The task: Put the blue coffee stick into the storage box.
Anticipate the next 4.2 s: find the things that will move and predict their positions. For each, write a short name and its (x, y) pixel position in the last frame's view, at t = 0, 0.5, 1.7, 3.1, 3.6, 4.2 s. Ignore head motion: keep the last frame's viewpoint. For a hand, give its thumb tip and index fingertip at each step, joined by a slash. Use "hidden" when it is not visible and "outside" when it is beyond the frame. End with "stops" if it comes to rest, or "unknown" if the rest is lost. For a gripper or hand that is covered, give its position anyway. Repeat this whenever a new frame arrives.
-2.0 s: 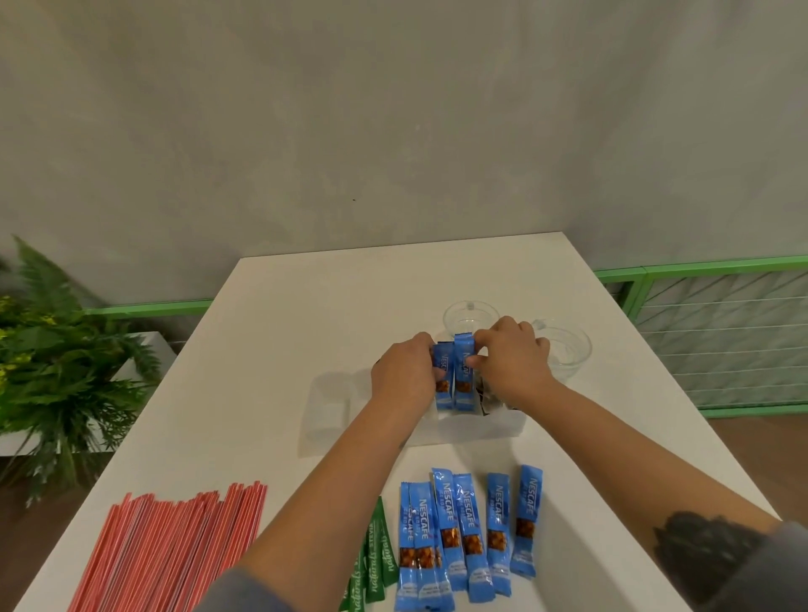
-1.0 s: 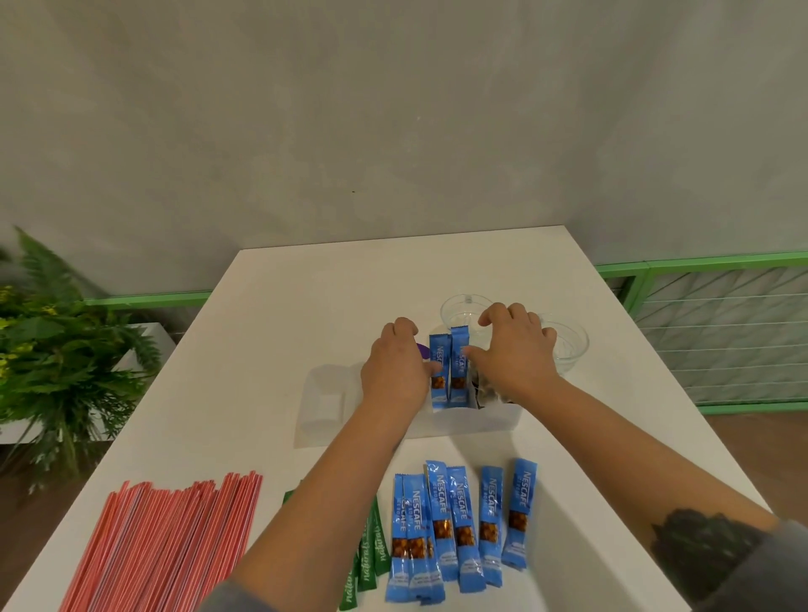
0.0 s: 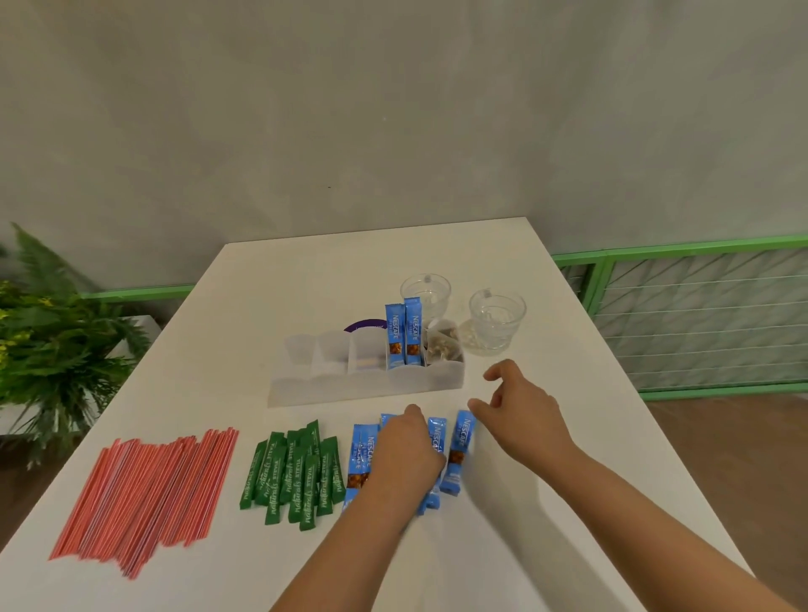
blue coffee stick: (437, 452) (431, 447) (394, 330) (393, 341) stops
blue coffee stick: (458, 452) (456, 452) (445, 370) (408, 337) stops
left hand: (436, 450)/(422, 427) (434, 440)/(429, 447) (393, 320)/(394, 314) (394, 340)/(385, 324) (394, 338)/(369, 314) (397, 419)/(380, 403)
right hand: (472, 395)/(487, 373) (448, 422)/(478, 406) (444, 352)/(456, 348) (411, 330)/(421, 313) (407, 320)/(428, 294) (421, 357)/(435, 338)

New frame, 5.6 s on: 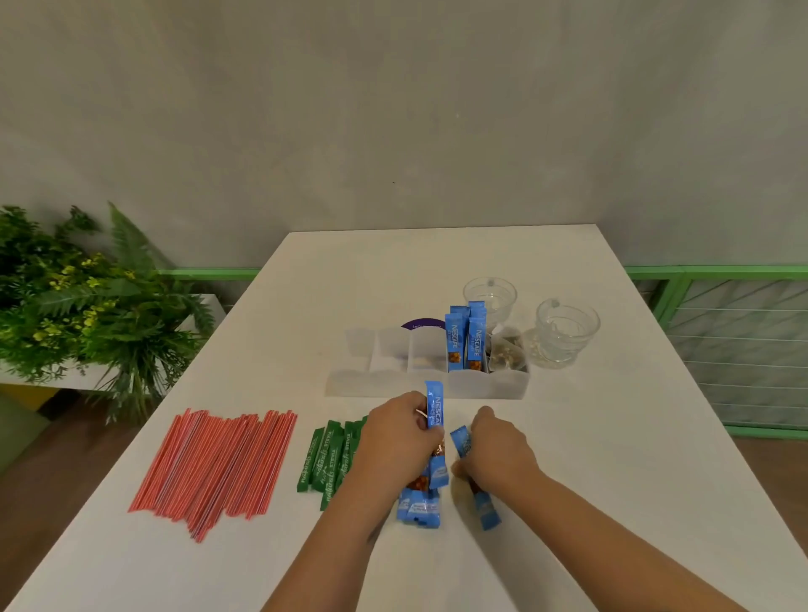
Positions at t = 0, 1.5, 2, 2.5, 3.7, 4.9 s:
blue coffee stick: (436, 433) (456, 345) (455, 346) (455, 343) (455, 343) hidden
blue coffee stick: (475, 480) (486, 312) (476, 345) stops
blue coffee stick: (407, 473) (407, 473) (407, 473) (407, 473) hidden (452, 343)
blue coffee stick: (425, 479) (425, 479) (425, 479) (425, 479) (425, 479) (490, 396)
left hand: (437, 421)/(435, 419) (451, 349)/(445, 328) (454, 348)/(445, 327) (460, 353)/(440, 317) (438, 466)/(409, 442) (451, 331)/(449, 328)
right hand: (453, 462)/(477, 434) (495, 296)/(495, 297) (479, 331)/(487, 330) (477, 338)/(494, 309) (487, 393)/(500, 366) (499, 370)/(495, 376)

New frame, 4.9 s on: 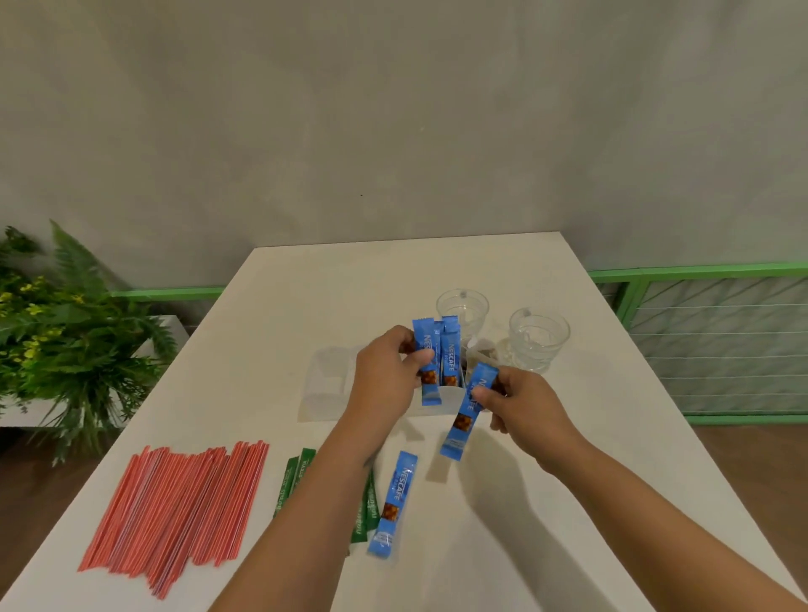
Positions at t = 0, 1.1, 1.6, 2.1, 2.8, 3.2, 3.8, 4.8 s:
blue coffee stick: (468, 411) (457, 358) (453, 363) (453, 361) (453, 361) (453, 361) (453, 361) hidden
blue coffee stick: (394, 505) (394, 505) (394, 505) (394, 505) (401, 498) (409, 491) (458, 443) (442, 362)
left hand: (426, 349)/(424, 345) (431, 363)/(421, 360) (433, 364)/(415, 342) (434, 366)/(408, 338) (408, 487)/(392, 455) (412, 491)/(395, 462) (470, 436)/(451, 418) (425, 353)/(425, 340)
right hand: (476, 386)/(472, 392) (456, 337)/(461, 337) (450, 349)/(463, 328) (457, 352)/(470, 331) (470, 390)/(483, 374) (475, 425)/(486, 401) (464, 413)/(467, 408) (447, 349)/(445, 342)

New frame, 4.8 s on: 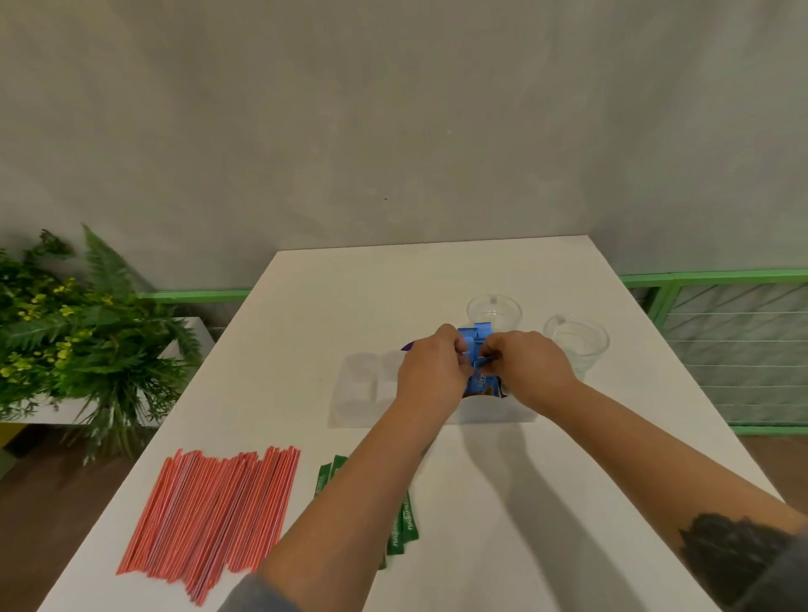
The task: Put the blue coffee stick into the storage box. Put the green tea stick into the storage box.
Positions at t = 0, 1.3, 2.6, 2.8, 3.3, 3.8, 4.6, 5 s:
green tea stick: hidden hidden (382, 502) (378, 491) (420, 362) (426, 370) stops
green tea stick: hidden hidden (396, 502) (401, 498) (437, 431) (444, 362) (436, 372) (439, 375)
left hand: (462, 361)/(461, 348) (396, 391)/(392, 374) (390, 499)/(391, 455) (391, 488)/(389, 456) (421, 343)/(420, 338) (431, 354)/(430, 353) (425, 348)/(424, 345) (423, 351)/(422, 340)
right hand: (483, 357)/(480, 350) (482, 372)/(506, 354) (397, 477)/(397, 474) (403, 469)/(401, 463) (442, 411)/(440, 406) (449, 338)/(448, 339) (441, 344)/(444, 342) (448, 344)/(448, 335)

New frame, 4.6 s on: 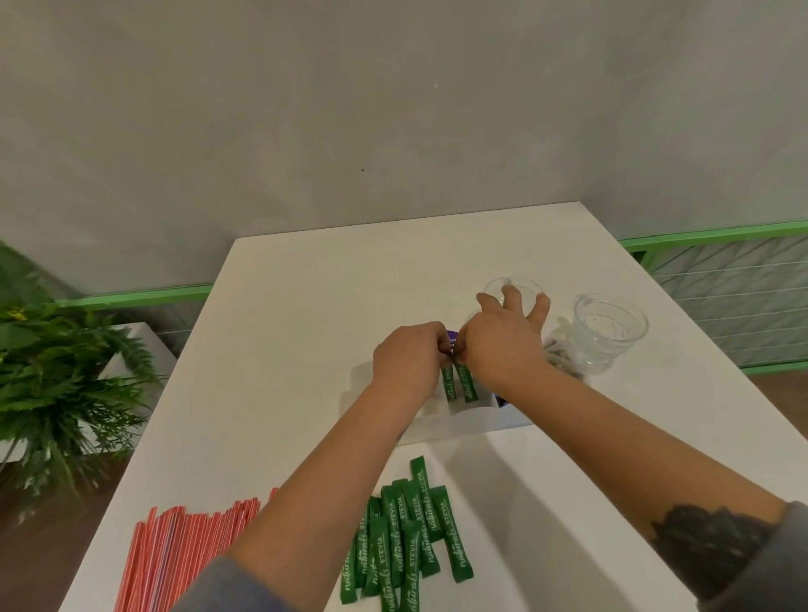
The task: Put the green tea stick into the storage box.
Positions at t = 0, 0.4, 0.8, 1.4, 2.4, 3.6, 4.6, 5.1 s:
green tea stick: (410, 570) (410, 570) (410, 570) (410, 570) (410, 568) (454, 375) (451, 387) (450, 387)
green tea stick: (451, 534) (451, 534) (451, 534) (451, 534) (470, 535) (500, 374) (466, 385) (466, 389)
left hand: (446, 349)/(443, 345) (445, 352)/(441, 339) (445, 348)/(433, 326) (402, 448)/(398, 426) (414, 531)/(405, 501) (459, 349)/(451, 342) (443, 358)/(436, 341) (441, 363)/(424, 339)
right hand: (467, 342)/(466, 339) (473, 343)/(470, 330) (451, 334)/(457, 314) (435, 498)/(445, 470) (463, 522)/(456, 488) (492, 344)/(499, 345) (471, 346)/(464, 345) (459, 362)/(461, 342)

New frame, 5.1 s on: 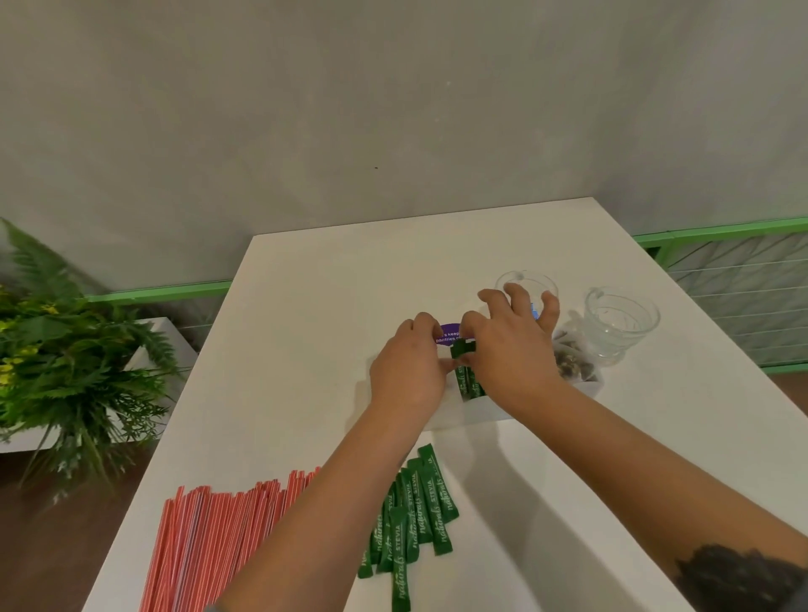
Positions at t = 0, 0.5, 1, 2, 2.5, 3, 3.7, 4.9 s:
green tea stick: (399, 559) (399, 559) (401, 553) (422, 488) (464, 366) (465, 372) (465, 374) (464, 379)
green tea stick: (434, 510) (434, 510) (443, 521) (457, 504) (504, 425) (495, 361) (484, 372) (479, 375)
left hand: (453, 351)/(436, 329) (411, 432)/(400, 411) (402, 515)/(385, 480) (421, 481)/(417, 466) (459, 343)/(454, 338) (463, 351)/(455, 343) (462, 358)/(455, 337) (391, 440)/(385, 414)
right hand: (470, 351)/(472, 332) (420, 439)/(427, 418) (425, 499)/(424, 465) (440, 472)/(436, 458) (500, 397)/(497, 390) (487, 325)/(489, 324) (489, 347)/(484, 346) (420, 444)/(432, 438)

